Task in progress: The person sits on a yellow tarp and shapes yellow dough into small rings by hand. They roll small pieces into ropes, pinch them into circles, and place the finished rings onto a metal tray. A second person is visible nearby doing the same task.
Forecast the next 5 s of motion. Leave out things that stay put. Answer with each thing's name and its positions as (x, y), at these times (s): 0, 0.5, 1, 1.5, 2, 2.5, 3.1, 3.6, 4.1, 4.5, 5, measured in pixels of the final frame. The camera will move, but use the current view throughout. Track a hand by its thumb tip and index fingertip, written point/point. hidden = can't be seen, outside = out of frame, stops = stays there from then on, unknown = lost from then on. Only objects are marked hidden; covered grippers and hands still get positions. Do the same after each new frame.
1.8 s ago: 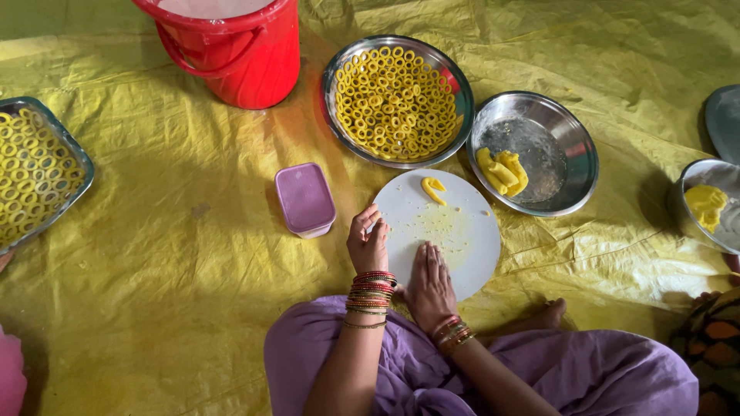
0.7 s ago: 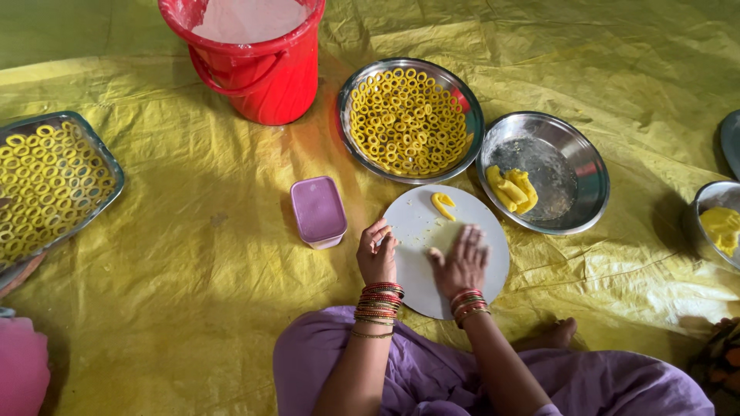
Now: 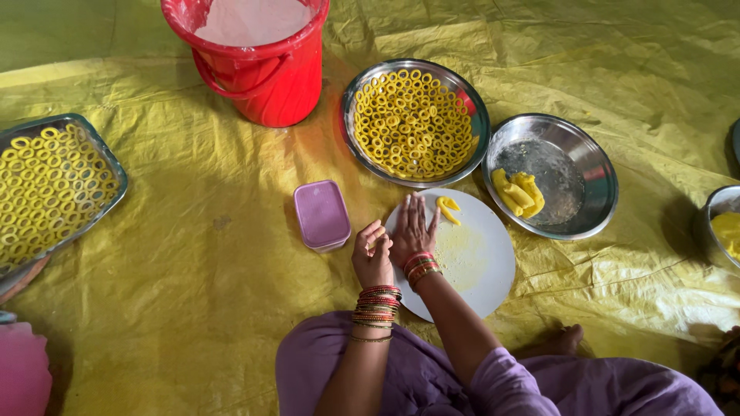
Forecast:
left hand: (383, 235)/(377, 222) (389, 239)/(384, 226) (385, 240)/(379, 226) (386, 240)/(379, 226) (392, 242)/(383, 227) (395, 263)/(384, 240) (403, 271)/(384, 242) (403, 275)/(387, 245) (398, 270)/(386, 243) stops
right hand: (385, 235)/(410, 198) (412, 310)/(431, 266) (431, 238)/(477, 217) (424, 255)/(440, 230) (456, 291)/(465, 272) (418, 314)/(453, 282) (408, 307)/(424, 264) (427, 270)/(453, 243) (450, 269)/(440, 267) (447, 267)/(442, 263) (456, 268)/(448, 260)

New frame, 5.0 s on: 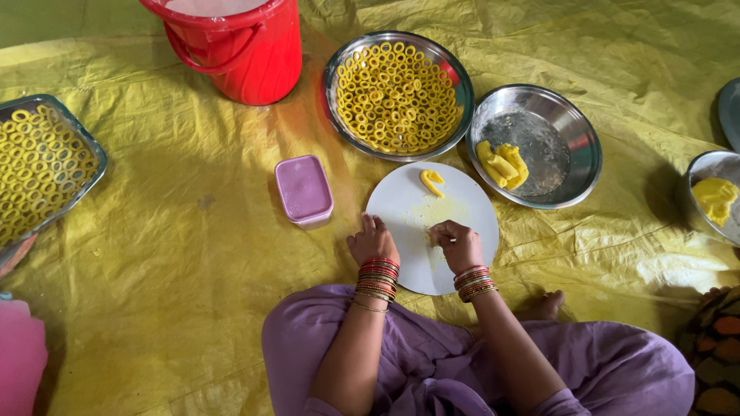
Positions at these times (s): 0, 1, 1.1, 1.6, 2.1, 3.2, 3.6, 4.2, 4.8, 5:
left hand: (384, 243)/(371, 214) (382, 236)/(371, 213) (382, 237)/(371, 215) (385, 242)/(372, 216) (385, 241)/(372, 216) (383, 239)/(371, 216) (383, 240)/(370, 216) (383, 241)/(371, 214) (427, 233)/(432, 245) (426, 232)/(431, 239)
right hand: (443, 237)/(435, 229) (437, 246)/(430, 242) (441, 235)/(436, 239) (446, 236)/(438, 230) (444, 244)/(435, 237) (459, 243)/(441, 235) (447, 238)/(442, 235) (444, 234)/(436, 232) (439, 241)/(434, 236) (439, 239)/(434, 233)

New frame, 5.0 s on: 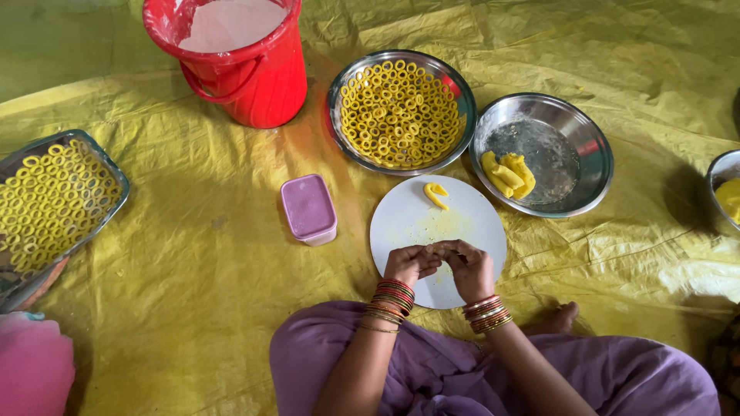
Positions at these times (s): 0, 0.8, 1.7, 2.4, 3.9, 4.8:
small clump of dough crumbs: (432, 251) (437, 251) (444, 250) (445, 246) stops
left hand: (430, 247)/(437, 253) (431, 252)/(427, 248) (428, 259)/(431, 227) (421, 255)/(422, 246) (422, 254)/(416, 230) (422, 254)/(422, 243)
right hand: (443, 253)/(438, 247) (443, 256)/(442, 252) (449, 248)/(447, 247) (450, 245)/(447, 244) (452, 239)/(450, 258) (451, 240)/(446, 246)

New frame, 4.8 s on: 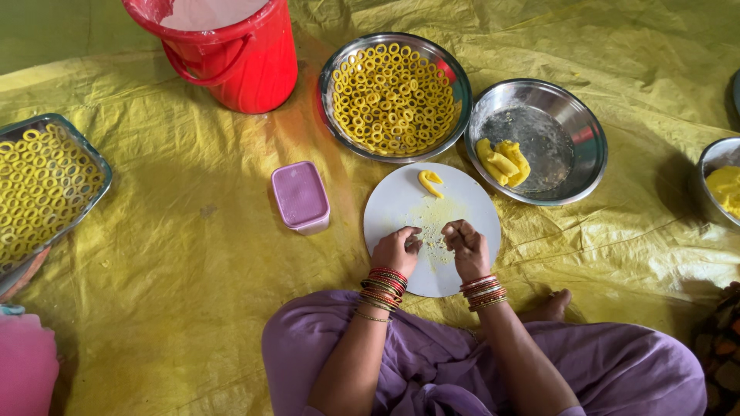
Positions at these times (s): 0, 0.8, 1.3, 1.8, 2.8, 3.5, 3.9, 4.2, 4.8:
small clump of dough crumbs: (447, 231) (447, 228) (459, 225) hidden hidden (444, 258) (444, 258) (444, 258) hidden
left hand: (419, 243)/(420, 232) (418, 242)/(419, 232) (417, 241)/(417, 231) (397, 253)/(377, 215) (389, 242)/(376, 222) (386, 243)/(371, 217) (385, 245)/(371, 218) (427, 229)/(423, 223) (441, 242)/(442, 244)
right hand: (448, 228)/(443, 234) (446, 223)/(444, 236) (462, 223)/(455, 237) (450, 242)/(445, 231) (389, 231)/(393, 189) (466, 239)/(465, 233) (471, 250)/(456, 235) (473, 239)/(458, 216) (504, 250)/(476, 220)

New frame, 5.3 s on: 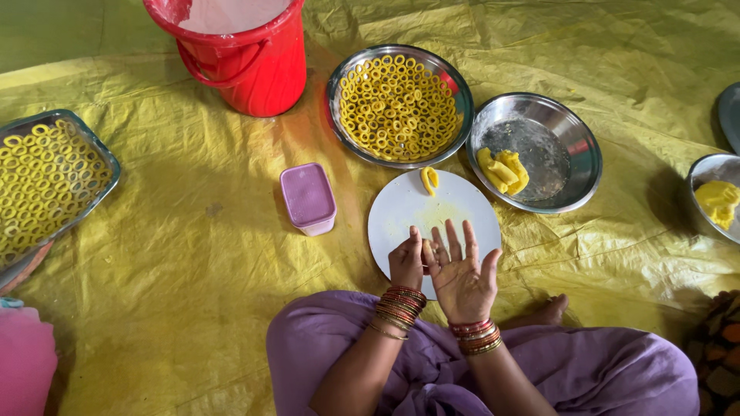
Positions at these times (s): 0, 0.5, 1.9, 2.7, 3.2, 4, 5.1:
left hand: (417, 230)/(427, 259) (458, 259)/(461, 257) (450, 262)/(462, 258) (457, 259)/(464, 254) (465, 267)/(467, 246) (388, 230)/(428, 230) (381, 236)/(436, 223)
right hand: (501, 250)/(464, 219) (511, 248)/(461, 211) (532, 243)/(484, 203) (526, 244)/(477, 202) (529, 241)/(495, 193) (396, 286)/(406, 228) (396, 202)/(421, 167)

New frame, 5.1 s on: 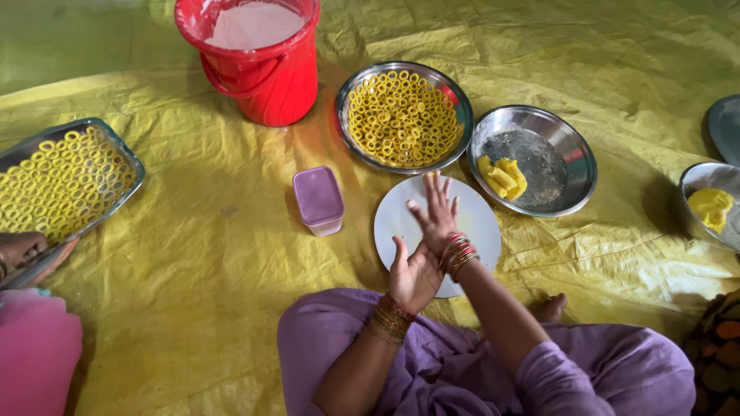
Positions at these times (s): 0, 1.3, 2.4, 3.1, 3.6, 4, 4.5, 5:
left hand: (391, 234)/(442, 223) (394, 239)/(413, 227) (400, 220)/(406, 244) (389, 218)/(419, 206) (411, 233)/(419, 222) (408, 235)/(422, 236) (402, 228)/(423, 242) (420, 230)/(428, 243)
right hand: (405, 203)/(428, 171) (400, 258)/(393, 247) (411, 284)/(408, 258) (395, 260)/(416, 225) (400, 216)/(435, 183) (404, 235)/(414, 197) (412, 241)/(435, 211) (422, 230)/(453, 204)

